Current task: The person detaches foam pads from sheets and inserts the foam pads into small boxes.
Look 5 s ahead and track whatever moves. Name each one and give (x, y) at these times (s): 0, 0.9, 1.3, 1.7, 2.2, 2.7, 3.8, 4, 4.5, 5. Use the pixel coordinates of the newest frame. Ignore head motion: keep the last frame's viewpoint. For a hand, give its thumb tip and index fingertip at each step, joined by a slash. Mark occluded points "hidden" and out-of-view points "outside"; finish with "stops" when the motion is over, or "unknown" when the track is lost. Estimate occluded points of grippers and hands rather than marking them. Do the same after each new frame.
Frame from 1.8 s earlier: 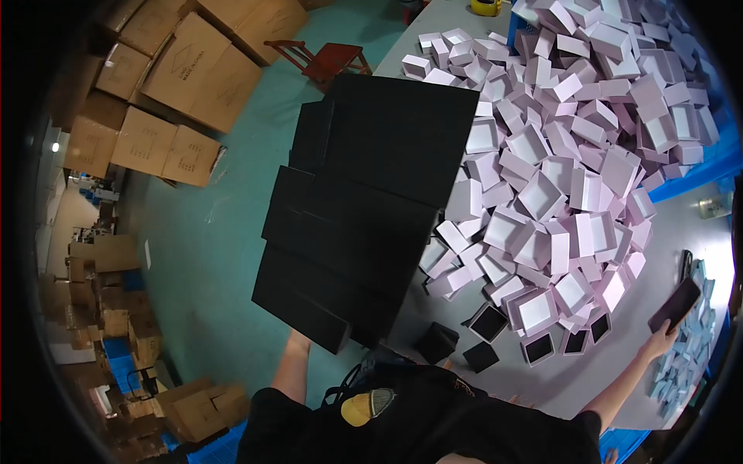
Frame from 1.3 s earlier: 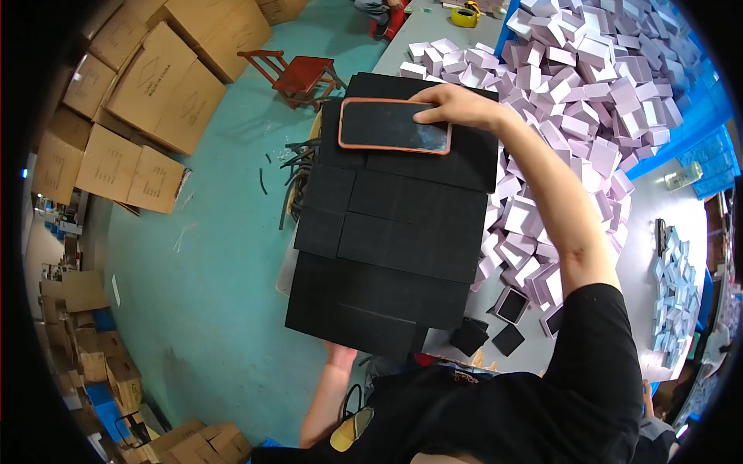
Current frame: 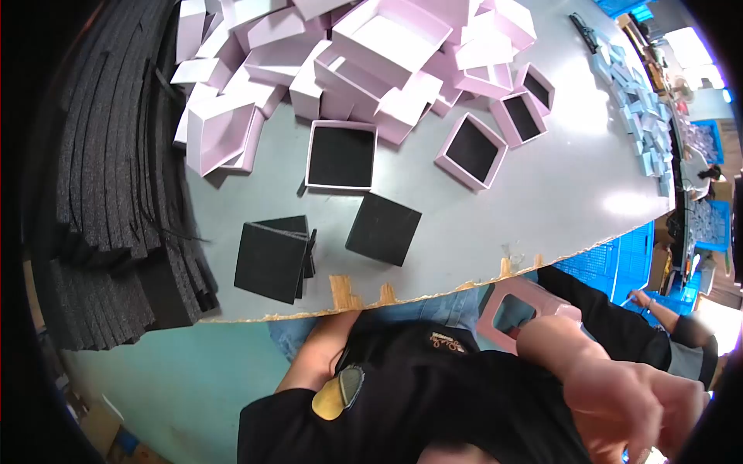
pink box with foam pad: (471, 151) (523, 125) (520, 134) (604, 148) stops
pink box with foam pad: (519, 118) (538, 89) (535, 102) (579, 121) (617, 143) stops
pink box with foam pad: (535, 88) (535, 88) (557, 75) (618, 121) stops
small stack of black foam pads: (274, 259) (274, 259) (274, 259) (285, 261) (289, 253) (279, 257) stops
thin black foam strip: (310, 247) (310, 247) (310, 247) (310, 247) (310, 247) hidden (303, 272) (306, 286) (343, 251) (419, 181)
left hand: (356, 352)/(362, 343) (371, 312)/(376, 303) (400, 343)/(408, 330) (310, 277)/(258, 236) (312, 266)/(263, 230) (304, 266)/(257, 236) (300, 275)/(251, 251) stops

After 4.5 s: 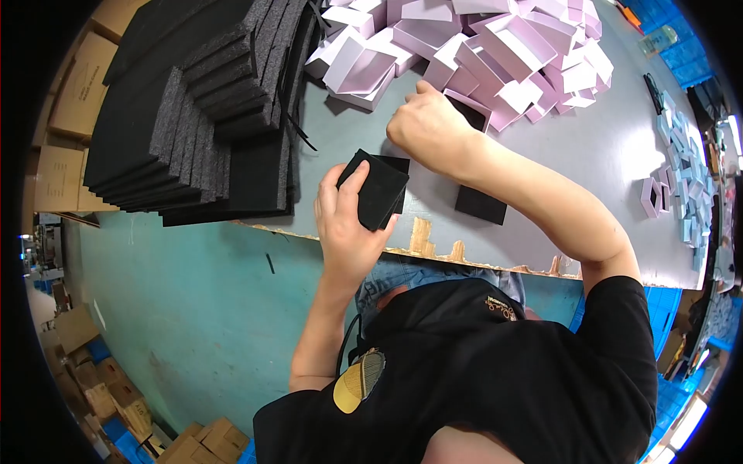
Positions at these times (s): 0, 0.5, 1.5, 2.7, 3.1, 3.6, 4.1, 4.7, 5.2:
pink box with foam pad: (468, 114) (468, 114) (468, 114) (442, 142) (580, 184) (646, 143) stops
small pink box: hidden hidden hidden (519, 45) (519, 45) (531, 53) (602, 185) (634, 161) (664, 170)
black foam pad: (481, 203) (481, 203) (481, 203) (530, 191) (655, 217) (632, 204) (648, 172) (637, 157) (664, 169)
small stack of black foam pads: (376, 189) (377, 188) (374, 196) (389, 152) (389, 152) (389, 152) (389, 152) (389, 152) (552, 170)
thin black foam strip: (466, 169) (541, 124) hidden hidden hidden hidden hidden hidden hidden
left hand: (386, 213)/(364, 163) (391, 213)/(368, 160) (386, 221)/(364, 170) (459, 173)/(456, 138) (581, 206)/(588, 169) (518, 79)/(514, 33) (574, 208)/(591, 138) (383, 150)/(368, 108) (503, 190)/(481, 151)
right hand: (414, 139)/(417, 141) (565, 143)/(564, 132) (404, 127)/(399, 124) (518, 219)/(512, 198) (641, 210)/(634, 206) (624, 197)/(617, 193) (635, 196)/(641, 185) (626, 173)/(623, 162) (542, 223)/(548, 188)

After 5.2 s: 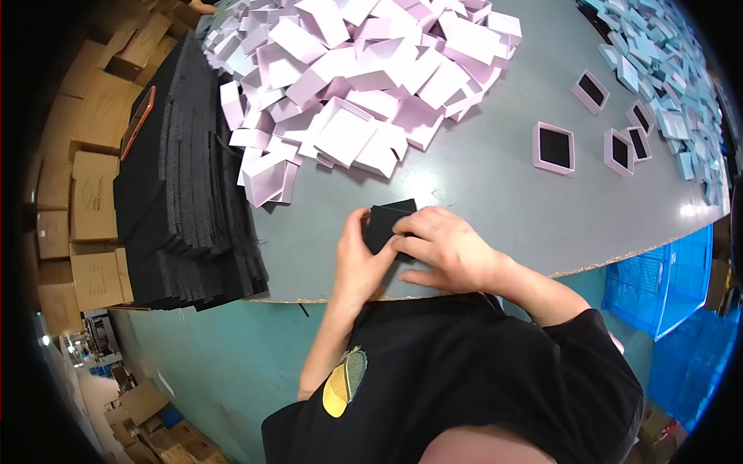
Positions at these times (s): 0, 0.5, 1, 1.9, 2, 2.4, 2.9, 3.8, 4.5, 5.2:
small stack of black foam pads: (388, 227) (441, 228) (441, 228) (441, 228) (441, 228) (441, 228) (441, 228) hidden hidden hidden
small pink box: (341, 131) (345, 130) (480, 170) (556, 145) stops
black foam pad: hidden (434, 221) (486, 163) (558, 144) stops
small pink box: hidden (381, 153) (381, 153) (358, 181) (368, 190) (441, 187) (476, 194) (554, 194) stops
black foam pad: hidden hidden hidden (432, 199) (456, 184) (483, 156) (473, 195) (555, 194) stops
small pink box: hidden (395, 132) (395, 132) (391, 157) (404, 165) (435, 146) (435, 146) (473, 177) (517, 164) (517, 164)
black foam pad: hidden hidden hidden (435, 230) (435, 230) (435, 230) (435, 230) (491, 198) (517, 163) (517, 163)
small pink box: hidden hidden (356, 131) (356, 131) (356, 131) (356, 131) (356, 131) (356, 131) (382, 157) (449, 206)
black foam pad: hidden hidden hidden hidden hidden hidden hidden (420, 270) (420, 270) (446, 206)
left hand: (390, 238)/(365, 210) (353, 160)/(299, 130) (472, 204)/(460, 130) (365, 206)/(351, 196) (373, 219)/(357, 221) (433, 214)/(424, 162) (445, 198)/(461, 157) (455, 206)/(471, 144) (390, 181)/(377, 140) (444, 233)/(436, 186)
right hand: (413, 265)/(398, 239) (444, 257)/(439, 243) (504, 192)/(498, 183) (465, 218)/(459, 204) (480, 201)/(474, 189) (498, 174)/(494, 166) (489, 207)/(490, 203) (497, 230)/(498, 216) (456, 265)/(457, 259) (459, 230)/(454, 222)

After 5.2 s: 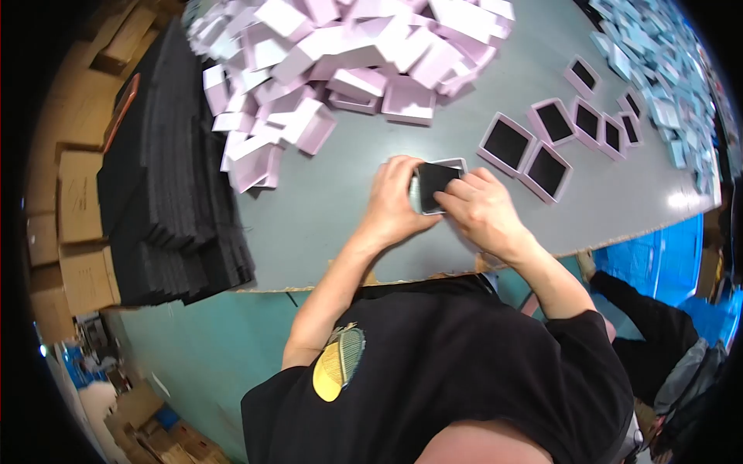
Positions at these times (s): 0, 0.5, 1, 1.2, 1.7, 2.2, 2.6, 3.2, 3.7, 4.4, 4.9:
small pink box: (441, 186) (506, 127) (499, 135) stops
black foam pad: (438, 186) (504, 124) (499, 133) stops
thick stack of black foam pads: hidden hidden (154, 246) (161, 259) (186, 265) (172, 281) (224, 262) (399, 229) (414, 227) (440, 236) (447, 233)
small stack of black foam pads: hidden hidden hidden hidden hidden hidden (163, 309) (186, 272) (201, 265) (427, 186) (427, 186)
small pink box: (409, 100) (409, 100) (409, 100) (409, 100) (409, 100) (409, 100) (409, 100) (409, 100) (409, 100) (418, 102) (425, 132)
black foam pad: hidden hidden hidden hidden hidden hidden hidden hidden hidden (443, 206) (467, 148)
left hand: (436, 214)/(427, 166) (336, 271)/(330, 239) (135, 239)/(125, 217) (136, 238)/(125, 216) (139, 236)/(126, 214) (137, 237)/(125, 215) (134, 238)/(122, 221) (198, 271)/(179, 268) (218, 290)/(200, 267) (404, 129)/(404, 118) (420, 159)/(409, 140)
right hand: (452, 210)/(447, 201) (495, 153)/(487, 134) (188, 309)/(146, 292) (184, 289)/(163, 278) (205, 284)/(198, 279) (189, 288)/(172, 288) (248, 281)/(227, 267) (424, 255)/(409, 232) (433, 251)/(422, 233) (458, 233)/(450, 218) (491, 147)/(489, 145)

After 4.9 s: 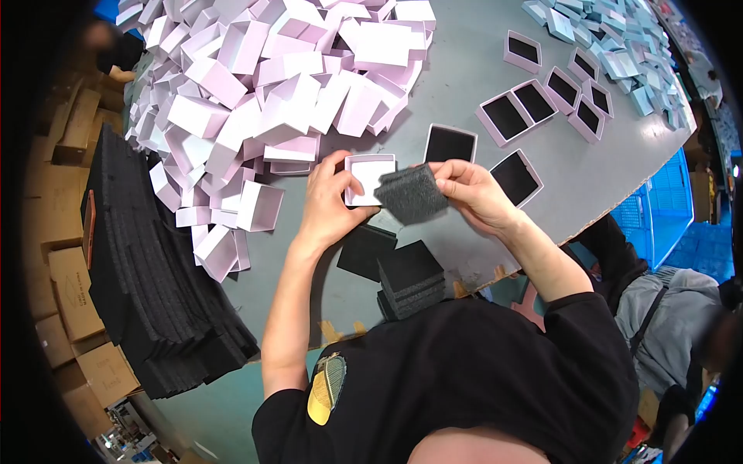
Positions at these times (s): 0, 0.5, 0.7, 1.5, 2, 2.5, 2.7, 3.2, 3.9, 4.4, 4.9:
small pink box: (369, 180) (421, 157) (448, 159) (453, 166) (483, 126) stops
black foam pad: (411, 194) (411, 154) (451, 116) (448, 162) (483, 126) stops
small pink box: hidden hidden hidden (288, 109) (288, 109) (347, 137) (414, 179) (426, 172) (426, 152) stops
black foam pad: hidden hidden hidden hidden (454, 203) (474, 144) (447, 153) (423, 174) (427, 151) stops
small pink box: hidden hidden hidden (290, 149) (290, 149) (290, 149) (290, 149) (290, 149) (292, 149) (356, 185) (390, 175)
black foam pad: hidden hidden hidden hidden hidden hidden hidden (416, 264) (407, 270) (391, 167) (387, 175)
left hand: (372, 208)/(355, 193) (413, 193)/(387, 139) (443, 195)/(385, 125) (445, 198)/(431, 128) (369, 170)/(339, 151) (365, 184)/(339, 182) (414, 209)/(402, 187) (419, 207)/(410, 141) (324, 160)/(295, 145) (352, 212)/(324, 163) (330, 208)/(335, 168)
right hand: (437, 181)/(435, 181) (441, 168)/(433, 162) (477, 124)/(477, 115) (468, 184)/(468, 181) (482, 178)/(476, 177) (497, 149)/(495, 142) (481, 166)/(481, 157) (444, 189)/(440, 184) (427, 263)/(421, 258) (422, 186)/(417, 173) (408, 189)/(406, 187)

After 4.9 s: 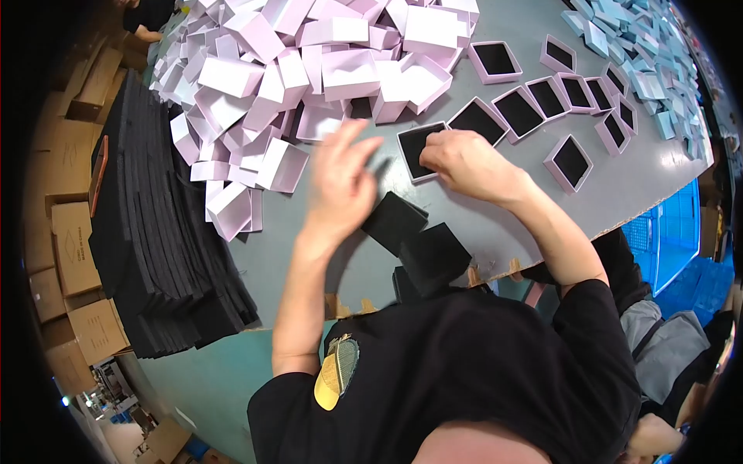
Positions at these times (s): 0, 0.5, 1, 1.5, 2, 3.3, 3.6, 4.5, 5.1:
small pink box: (424, 151) (443, 139) stops
black foam pad: (420, 151) (443, 137) stops
small pink box: (282, 166) (291, 163) (446, 135) (473, 108) stops
black foam pad: (435, 252) (427, 254) (445, 133) (473, 106) stops
small pink box: (320, 122) (320, 122) (320, 122) (324, 122) (380, 172) (527, 165) stops
black foam pad: hidden hidden (451, 221) (458, 206) (500, 170) (527, 164) stops
small pink box: hidden hidden hidden hidden (348, 99) (357, 125) (451, 202) (517, 168) (517, 168)
black foam pad: hidden hidden hidden hidden (468, 247) (472, 255) (511, 217) (517, 167) (517, 167)
small pink box: hidden hidden hidden hidden (390, 97) (390, 97) (390, 97) (385, 100) (394, 171)
black foam pad: hidden hidden hidden hidden hidden (396, 226) (396, 226) (396, 226) (396, 166)
left hand: (359, 175)/(371, 134) (285, 186)/(280, 159) (454, 171)/(413, 95) (347, 140)/(320, 130) (387, 203)/(353, 153) (357, 159)/(351, 157) (443, 234)/(441, 193) (381, 117)/(390, 81) (404, 199)/(358, 129)
right hand: (439, 167)/(437, 165) (459, 261)/(444, 247) (469, 160)/(465, 150) (482, 235)/(464, 215) (516, 169)/(513, 138) (476, 252)/(472, 230) (528, 218)/(527, 204) (455, 226)/(438, 213) (420, 186)/(415, 176)

